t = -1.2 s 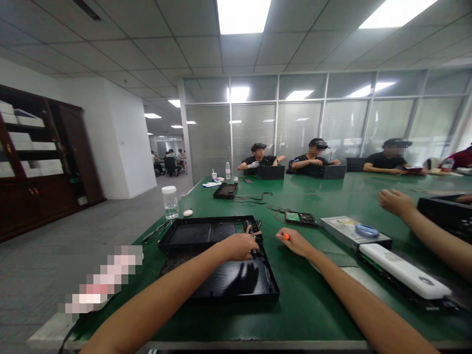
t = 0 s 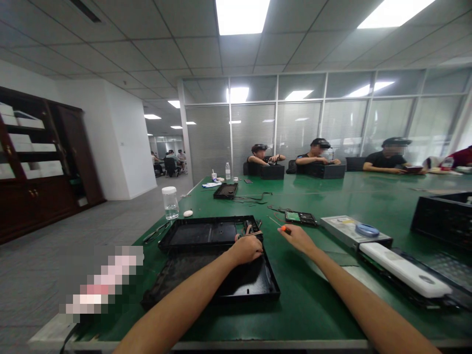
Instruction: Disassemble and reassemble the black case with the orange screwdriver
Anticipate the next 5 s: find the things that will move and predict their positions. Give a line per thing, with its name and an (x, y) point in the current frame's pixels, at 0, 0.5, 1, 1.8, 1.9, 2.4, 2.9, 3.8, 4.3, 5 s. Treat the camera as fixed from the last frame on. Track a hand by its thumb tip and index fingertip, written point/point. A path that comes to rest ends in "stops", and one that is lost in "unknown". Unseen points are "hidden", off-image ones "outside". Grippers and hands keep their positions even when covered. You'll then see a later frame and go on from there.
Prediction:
orange-handled screwdriver: (283, 228) (280, 231) (277, 236) (271, 236) (272, 236) (267, 235) (263, 232) (276, 239) (280, 224) (267, 297)
left hand: (262, 255)/(262, 256) (258, 253)/(263, 253) (260, 254)/(264, 248) (261, 254)/(263, 254) (261, 254)/(264, 253) (261, 254)/(263, 253) (261, 255)/(263, 251) (260, 255)/(264, 252) (263, 264)/(265, 265) (236, 239)/(234, 228)
right hand: (281, 232)/(284, 234) (288, 221)/(287, 223) (284, 223)/(285, 228) (271, 229)/(274, 231) (273, 229)/(276, 231) (266, 224)/(271, 227) (258, 219)/(264, 222) (283, 223)/(283, 231) (294, 220)/(290, 225) (273, 299)/(271, 294)

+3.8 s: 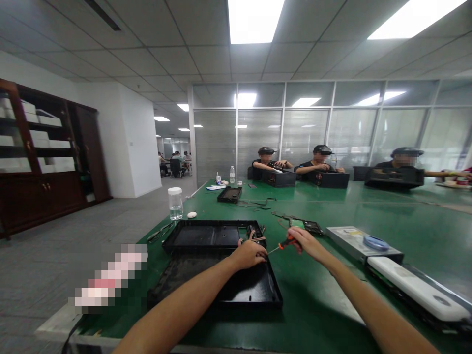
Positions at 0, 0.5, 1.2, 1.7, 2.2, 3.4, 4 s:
orange-handled screwdriver: (281, 246) (285, 231) (272, 305) (279, 306) hidden (273, 242) (270, 242)
black case half with ribbon cables: (214, 237) (214, 237) (214, 235) (215, 235) (222, 259) (217, 275) (216, 276)
black case half with brass connector: (218, 281) (218, 281) (217, 278) (223, 280) (231, 228) (229, 235) (229, 235)
left hand: (265, 261)/(269, 259) (268, 271)/(270, 272) (241, 243)/(239, 232) (224, 249)/(226, 243) (225, 294)/(226, 289) (232, 253)/(233, 254) (253, 248)/(252, 246)
right hand: (289, 230)/(289, 238) (300, 228)/(296, 233) (278, 307)/(276, 302) (288, 309)/(286, 306) (271, 251)/(265, 246) (274, 248)/(276, 254) (270, 247)/(271, 251)

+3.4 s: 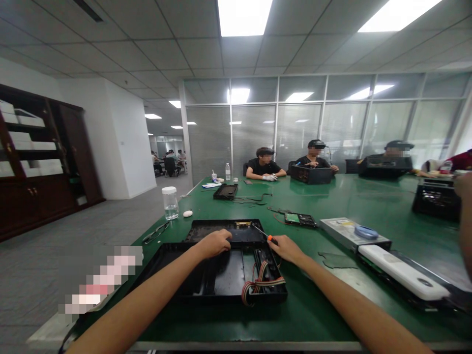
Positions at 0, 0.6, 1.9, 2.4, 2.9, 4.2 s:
left hand: (228, 250)/(229, 251) (249, 244)/(248, 242) (253, 252)/(257, 251) stops
right hand: (269, 243)/(271, 248) (266, 242)/(267, 246) (283, 223)/(284, 228) (279, 229)/(280, 233) (278, 231)/(279, 234) (267, 225)/(270, 229)

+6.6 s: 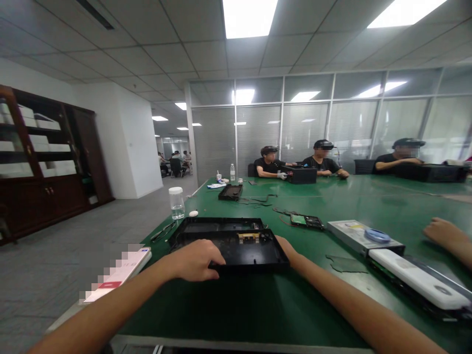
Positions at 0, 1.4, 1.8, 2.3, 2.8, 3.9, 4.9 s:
orange-handled screwdriver: hidden (285, 237) (277, 235) (282, 238) (279, 241) (266, 232) (267, 230)
black case half with brass connector: (227, 252) (218, 274) stops
left hand: (219, 279)/(223, 274) (264, 255)/(261, 258) (263, 256)/(264, 259) (262, 255)/(267, 250) stops

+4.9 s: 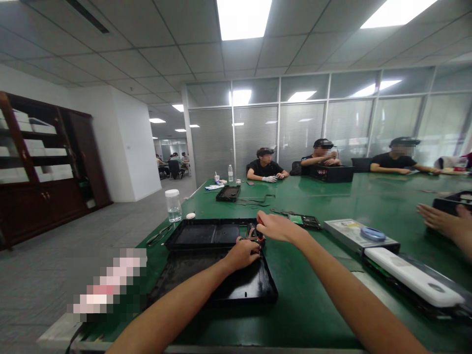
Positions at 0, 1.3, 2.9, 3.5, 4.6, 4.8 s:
orange-handled screwdriver: (260, 232) (296, 215) hidden (276, 245) (272, 245) (271, 242)
black case half with ribbon cables: (214, 235) (214, 235) (217, 264) (217, 279) (211, 280) (211, 280)
left hand: (259, 257)/(261, 254) (259, 266)/(261, 269) (218, 298)/(220, 294) (232, 262)/(221, 261) (240, 247)/(242, 248) (252, 250)/(255, 249)
right hand: (259, 225)/(262, 225) (300, 219)/(298, 224) unknown

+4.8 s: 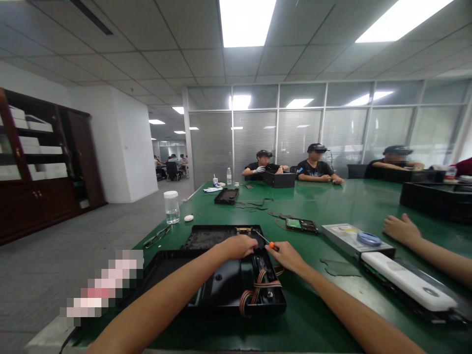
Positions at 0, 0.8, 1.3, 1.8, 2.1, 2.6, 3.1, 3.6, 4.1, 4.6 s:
orange-handled screwdriver: (271, 245) (281, 239) (280, 237) (277, 245) (275, 247) (262, 243) (261, 241) (266, 242) (279, 223) (290, 229)
left hand: (252, 253)/(254, 252) (257, 258)/(261, 261) (256, 258)/(260, 260) (257, 258)/(261, 260) (257, 258)/(261, 260) (256, 259)/(260, 261) (254, 259)/(260, 261) (254, 259)/(259, 260) (247, 255)/(248, 256) (238, 258)/(230, 259)
right hand: (268, 247)/(273, 258) (276, 242)/(281, 249) (289, 230)/(288, 234) (284, 235)/(285, 240) (280, 236)/(283, 243) (260, 230)/(269, 231) (260, 231)/(267, 230) (267, 226)/(277, 234) (286, 226)/(284, 231) (278, 227)/(281, 239)

